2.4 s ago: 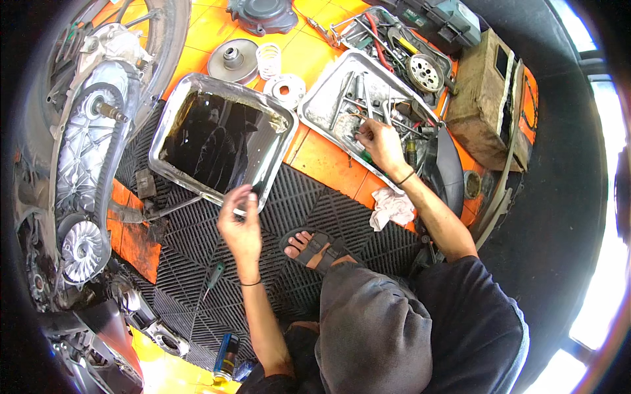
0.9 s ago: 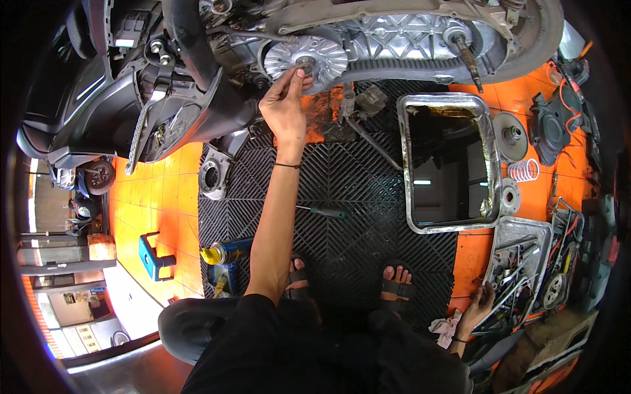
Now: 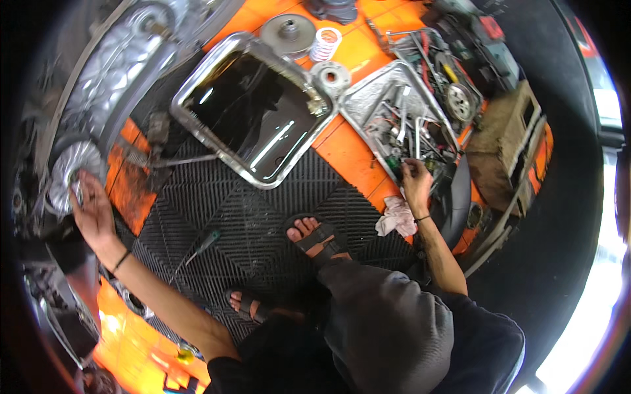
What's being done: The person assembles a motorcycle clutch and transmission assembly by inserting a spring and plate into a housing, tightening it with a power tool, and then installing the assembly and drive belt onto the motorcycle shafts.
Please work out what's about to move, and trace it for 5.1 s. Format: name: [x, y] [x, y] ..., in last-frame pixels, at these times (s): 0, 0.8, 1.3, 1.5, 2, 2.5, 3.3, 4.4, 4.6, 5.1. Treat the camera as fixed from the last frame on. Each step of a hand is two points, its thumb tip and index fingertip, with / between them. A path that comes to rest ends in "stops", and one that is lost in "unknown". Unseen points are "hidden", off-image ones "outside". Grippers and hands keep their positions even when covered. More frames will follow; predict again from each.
small steel flanged nut: hidden [400, 152] [284, 192] [276, 193] [271, 196] [259, 200] [265, 207] [98, 182] [87, 180] [88, 168]
left hand: [73, 193]/[81, 173] [191, 162]/[202, 155] [263, 202]/[269, 187] [258, 200]/[263, 190] [252, 204]/[253, 186] [239, 199]/[252, 195] [263, 225]/[245, 196] [189, 176]/[187, 169] [86, 187]/[86, 183] [87, 176]/[86, 173]
right hand: [406, 165]/[408, 162] [399, 155]/[403, 151] [302, 217]/[295, 198] [294, 215]/[287, 194] [285, 206]/[281, 187] [276, 189]/[269, 192] [285, 212]/[277, 185] [273, 175]/[264, 156] [271, 187]/[262, 172] [308, 204]/[303, 195]

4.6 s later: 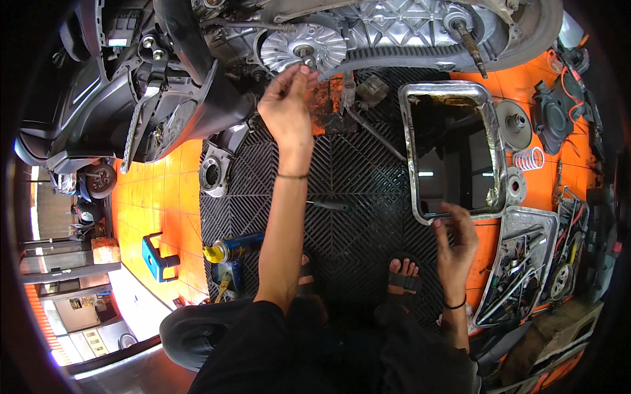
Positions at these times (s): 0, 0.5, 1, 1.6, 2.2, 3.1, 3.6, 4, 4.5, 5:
small steel flanged nut: [309, 65] [310, 58] hidden hidden hidden [449, 215] [318, 76] [305, 66] [306, 63] [308, 60]
left hand: [304, 69]/[303, 66] [305, 62]/[302, 58] [307, 54]/[310, 55] [273, 51]/[283, 45] [326, 87]/[345, 85] [444, 221]/[450, 209] [318, 77]/[321, 76] [299, 68]/[300, 64] [343, 133]/[336, 129] [342, 125]/[334, 120]
right hand: [439, 223]/[445, 208] [437, 254]/[441, 246] [436, 257]/[440, 249] [451, 272]/[456, 265] [497, 285]/[502, 278] [450, 221]/[453, 212] [408, 250]/[414, 235] [399, 264]/[400, 254] stops

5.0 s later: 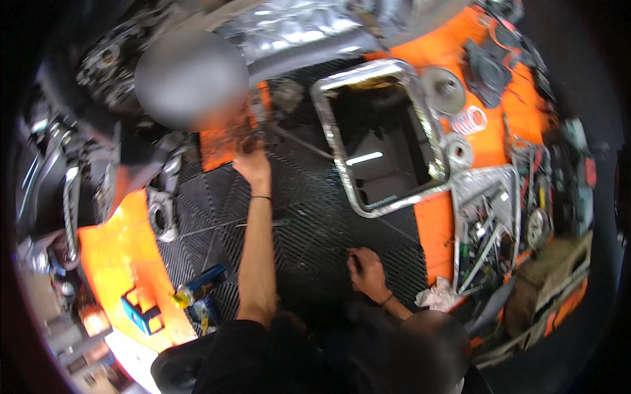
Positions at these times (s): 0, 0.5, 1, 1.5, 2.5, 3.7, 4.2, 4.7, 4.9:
small steel flanged nut: [205, 89] [206, 85] [208, 83] [210, 81] stops
left hand: [263, 139]/[254, 136] [205, 89]/[209, 89] [200, 88]/[208, 84] [201, 87]/[208, 83] [201, 83]/[206, 83] [215, 85]/[217, 83] stops

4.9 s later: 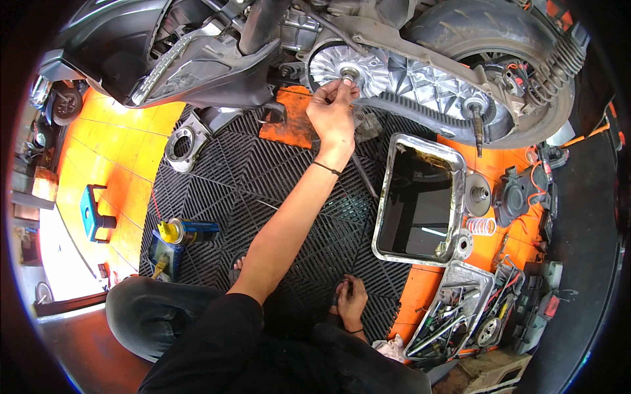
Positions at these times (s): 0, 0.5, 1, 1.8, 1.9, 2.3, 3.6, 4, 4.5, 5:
small steel flanged nut: [348, 79] [348, 77] [348, 78] [365, 82] [361, 81] hidden [365, 87] [368, 90] [363, 93] [368, 87]
left hand: [346, 80]/[346, 82] [348, 81]/[343, 80] [347, 82]/[341, 81] [364, 85]/[367, 89] [357, 85]/[360, 89] [370, 98]/[367, 93] [360, 92]/[356, 86] [358, 94]/[359, 90] [355, 94]/[357, 92] [362, 96]/[363, 90]
right hand: [349, 282]/[349, 277] [350, 282]/[349, 278] [348, 283]/[348, 278] [419, 136]/[419, 135] [390, 106]/[394, 108] [378, 91]/[383, 90] [369, 93]/[376, 95] [376, 98]/[380, 96] [370, 102]/[370, 97] [377, 88]/[380, 87]

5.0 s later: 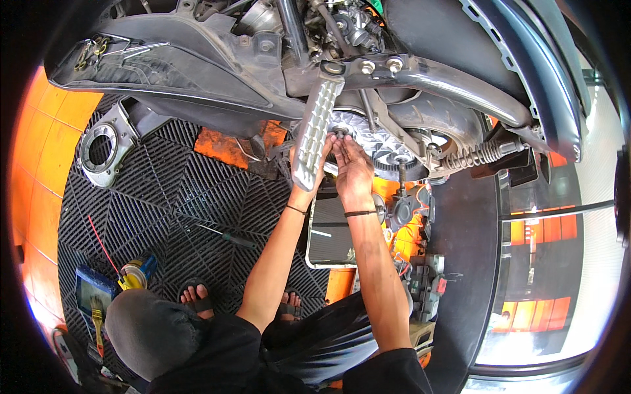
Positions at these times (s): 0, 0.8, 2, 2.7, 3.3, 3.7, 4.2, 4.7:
left hand: [331, 142]/[331, 135] [329, 146]/[329, 140] [345, 142]/[334, 136] [323, 119]/[331, 131] [304, 89]/[307, 101] [311, 93]/[313, 103] [320, 100]/[325, 115] [319, 98]/[328, 119]
right hand: [348, 141]/[347, 138] [341, 141]/[345, 141] [376, 154]/[369, 152] [422, 225]/[415, 220] [348, 287]/[344, 264] [366, 295]/[348, 256] [388, 379]/[365, 332] [418, 381]/[383, 327]

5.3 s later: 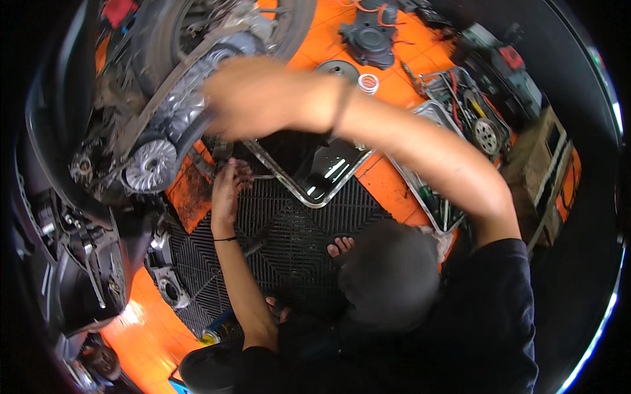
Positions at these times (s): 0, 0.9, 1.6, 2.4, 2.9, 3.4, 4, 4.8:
round steel pulley plate with hub: [337, 71] [360, 51] [296, 266] [311, 285] [294, 275] [308, 273] stops
green-handled screwdriver: [253, 247] [253, 247] [253, 247] [252, 246] [254, 227] [383, 187] [426, 170] [426, 170]
left hand: [231, 161]/[246, 164] [300, 193]/[301, 192] [232, 211]/[229, 200] [243, 244]/[234, 232] [266, 233]/[253, 227] [304, 210]/[298, 198] [333, 214]/[327, 199] [324, 214]/[315, 200]
right hand: [221, 130]/[224, 108] [360, 42]/[378, 43] [303, 279]/[295, 265] [324, 295]/[310, 287] [298, 270]/[289, 250] [376, 200]/[385, 186] [430, 249]/[445, 231] [475, 176]/[480, 159]

